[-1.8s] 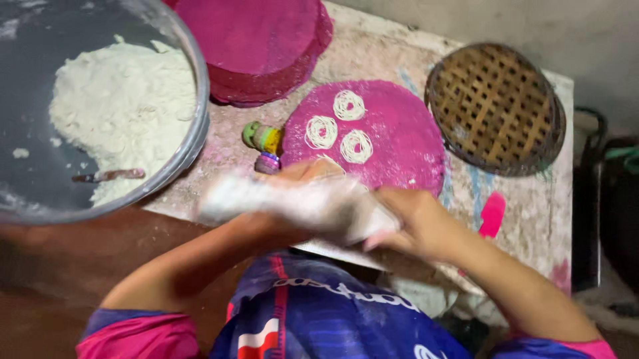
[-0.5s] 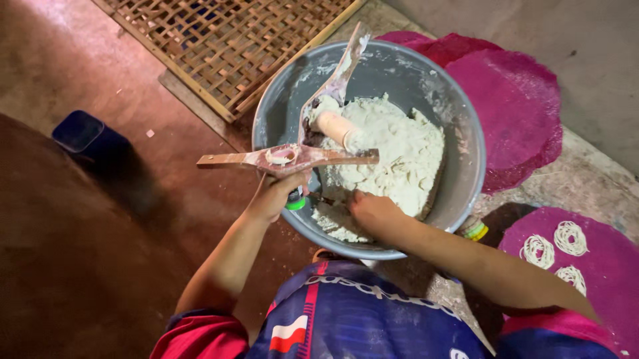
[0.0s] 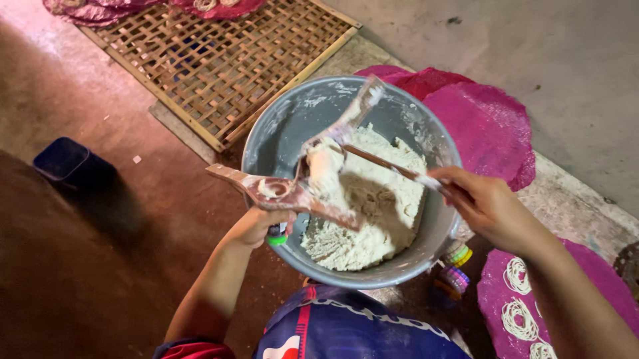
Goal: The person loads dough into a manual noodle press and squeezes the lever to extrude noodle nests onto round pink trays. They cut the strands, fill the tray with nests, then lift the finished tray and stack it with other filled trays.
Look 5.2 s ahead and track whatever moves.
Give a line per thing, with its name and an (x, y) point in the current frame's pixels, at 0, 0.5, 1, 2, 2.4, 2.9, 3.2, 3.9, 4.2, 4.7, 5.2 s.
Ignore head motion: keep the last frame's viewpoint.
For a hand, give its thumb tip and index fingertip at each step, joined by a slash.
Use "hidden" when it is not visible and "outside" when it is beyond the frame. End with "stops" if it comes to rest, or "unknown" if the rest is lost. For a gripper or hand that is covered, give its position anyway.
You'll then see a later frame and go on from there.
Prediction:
wooden lever noodle press: (300, 179) (309, 163) (312, 185) (281, 180) (284, 180) (332, 201) (335, 192) (318, 158) (299, 149) (325, 177) (326, 180)
narrow brown dough spatula: (389, 167) (372, 170) (392, 175) (375, 215) (362, 251) (391, 204) (356, 217) (338, 170) (353, 168) (349, 187) (342, 197)
left hand: (290, 216)/(297, 210) (311, 195)/(316, 186) (318, 208)/(301, 150) (298, 191)/(267, 154) (303, 191)/(271, 154) (341, 218)/(338, 182) (340, 220)/(340, 183) (318, 177)/(308, 143) (308, 169)/(270, 117) (323, 189)/(312, 147) (328, 205)/(325, 164)
right hand: (439, 191)/(425, 174) (390, 201)/(383, 179) (419, 192)/(403, 183) (409, 226)/(390, 213) (399, 268)/(367, 249) (414, 217)/(404, 206) (382, 233)/(365, 219) (363, 201)/(344, 172) (377, 208)/(367, 185) (375, 207)/(367, 197) (366, 207)/(361, 202)

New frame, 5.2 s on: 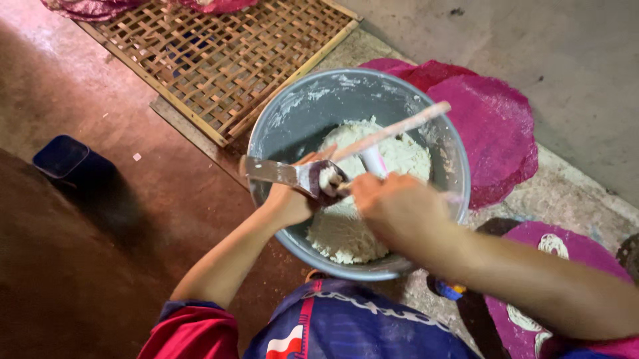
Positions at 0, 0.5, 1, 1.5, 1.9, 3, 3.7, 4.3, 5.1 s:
wooden lever noodle press: (332, 172) (303, 143) (260, 104) (553, 312) outside outside (620, 358) (599, 341) (602, 327)
narrow brown dough spatula: (349, 187) (335, 184) (324, 201) (338, 221) stops
pink-lined round tray with noodle nests: (559, 289) (559, 289) (559, 289) (559, 289) (559, 289) (515, 284) (563, 299) stops
left hand: (334, 197)/(331, 156) (309, 164)/(299, 127) (281, 136)/(278, 116) (499, 329)/(511, 302) outside (502, 227)/(485, 217) (569, 269)/(584, 266) (545, 240)/(562, 250) (519, 281)/(513, 293)
right hand: (375, 196)/(370, 190) (360, 205)/(350, 180) (362, 223)/(351, 192) outside outside outside outside outside outside

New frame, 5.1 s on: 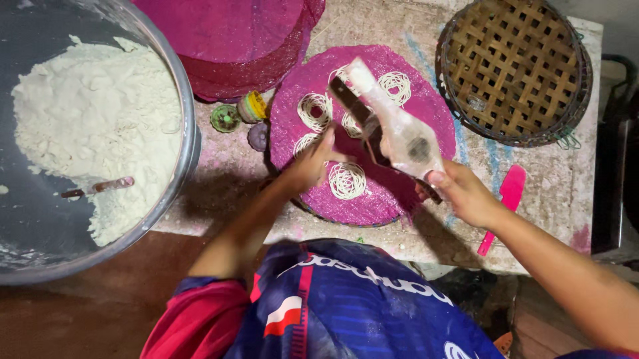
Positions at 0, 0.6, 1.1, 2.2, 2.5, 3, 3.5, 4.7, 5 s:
wooden lever noodle press: (399, 142) (419, 140) (409, 133) (438, 139) (450, 100) (443, 93) (463, 95) (471, 150) (467, 152)
left hand: (330, 136)/(343, 147) (337, 52)/(360, 70) (335, 47)/(353, 66) (367, 82)/(397, 79) (374, 23)/(397, 43) (371, 17)/(394, 39) (408, 23)/(433, 52) (395, 59)/(409, 91) (393, 63)/(407, 91)
right hand: (435, 173)/(420, 181) (455, 163)/(437, 193) (445, 155)/(438, 187) (477, 162)/(451, 193) (473, 127)/(464, 163) (469, 119)/(464, 151) (483, 116)/(477, 142) (485, 166)/(484, 183) (484, 167)/(478, 178)

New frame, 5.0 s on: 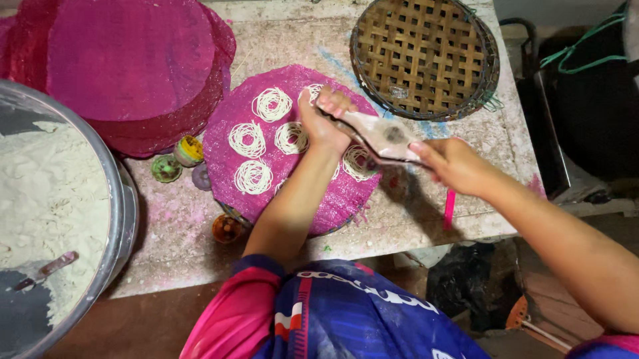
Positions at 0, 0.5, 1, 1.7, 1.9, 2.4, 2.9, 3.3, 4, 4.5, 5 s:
wooden lever noodle press: (384, 138) (399, 125) (445, 187) (437, 187) (437, 187) (437, 187) (437, 187) (437, 187) (437, 187) (437, 187) (411, 194)
pink-lined round tray with noodle nests: (295, 150) (295, 150) (295, 150) (294, 152) (293, 152) (304, 132) (363, 6) (328, 31) (412, 46) (422, 53) (422, 53)
round woven bamboo tray: (422, 56) (422, 56) (422, 56) (422, 56) (422, 56) (432, 47) (448, 57) (441, 48) (634, 156) (353, 132) (302, 157)
round pink mesh liner: (130, 50) (130, 50) (130, 50) (130, 50) (130, 50) (130, 50) (130, 50) (130, 50) (130, 50) (130, 50) (119, 39)
left hand: (299, 75)/(318, 97) (339, 99)/(366, 122) (202, 167)/(197, 152) (217, 184)/(219, 168) (220, 191)/(221, 174) (232, 175)/(231, 155) (282, 77)/(280, 57) (260, 103)/(254, 84) (363, 73)/(357, 62) (219, 96)/(211, 79) (152, 79)/(151, 73)
right hand: (411, 146)/(415, 158) (418, 143)/(420, 156) (454, 212)/(472, 208) (403, 118)/(394, 114) (416, 99)/(405, 103) (449, 95)/(445, 93) (451, 90)/(447, 94) (459, 72)/(463, 76) (585, 230)/outside (409, 180)/(422, 155) (415, 195)/(444, 170)

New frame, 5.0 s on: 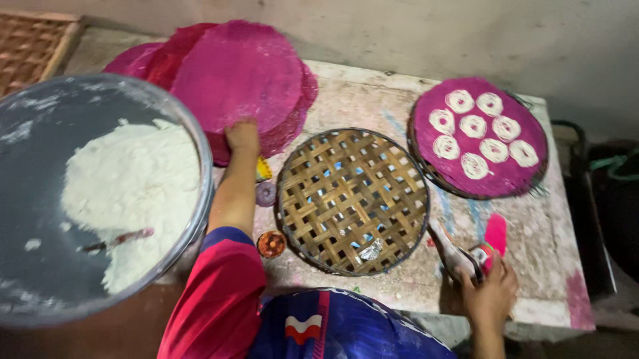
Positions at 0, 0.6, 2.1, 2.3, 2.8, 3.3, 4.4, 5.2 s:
wooden lever noodle press: (463, 263) (512, 261) outside outside outside outside outside outside
narrow brown dough spatula: (118, 240) (118, 240) (118, 240) (118, 240) hidden hidden (9, 198) (61, 203)
round pink mesh liner: (238, 78) (316, 128) (351, 188) stops
left hand: (253, 112)/(253, 107) (346, 169)/(351, 161) (31, 288)/(60, 271) (50, 247)/(63, 233) outside outside (15, 219)/outside (48, 217)/(5, 185)
right hand: (457, 267)/(491, 249) (487, 285)/(494, 289) (152, 175)/(122, 175) (101, 175)/(80, 162) (144, 226)/(138, 216) (168, 247)/(158, 243) (75, 209)/(45, 190) (78, 205)/(91, 199)

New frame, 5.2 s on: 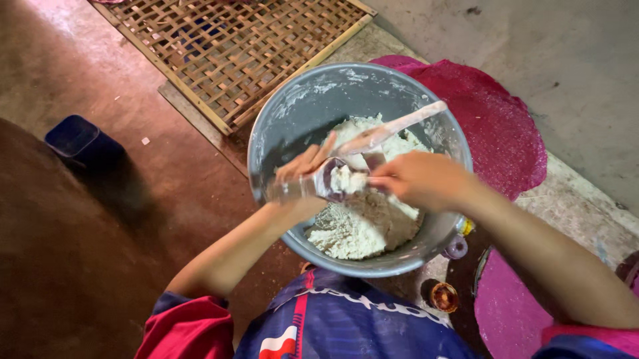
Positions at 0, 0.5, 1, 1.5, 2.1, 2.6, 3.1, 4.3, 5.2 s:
wooden lever noodle press: (339, 172) (323, 173) (313, 169) (304, 153) (278, 108) (517, 288) outside (577, 333) (572, 322)
narrow brown dough spatula: (367, 181) (366, 183) (377, 180) (352, 165) (335, 199) (336, 211) stops
left hand: (331, 176)/(332, 140) (329, 192)/(330, 159) (329, 191)/(329, 153) (307, 166)/(299, 129) (284, 121)/(273, 99) (470, 312)/(486, 291) outside (519, 236)/(538, 250) (503, 285)/(495, 274)
right hand: (382, 191)/(380, 187) (391, 194)/(382, 183) (414, 196)/(397, 186) (365, 195)/(350, 165) (355, 224)/(345, 200) outside/(598, 231) outside outside outside

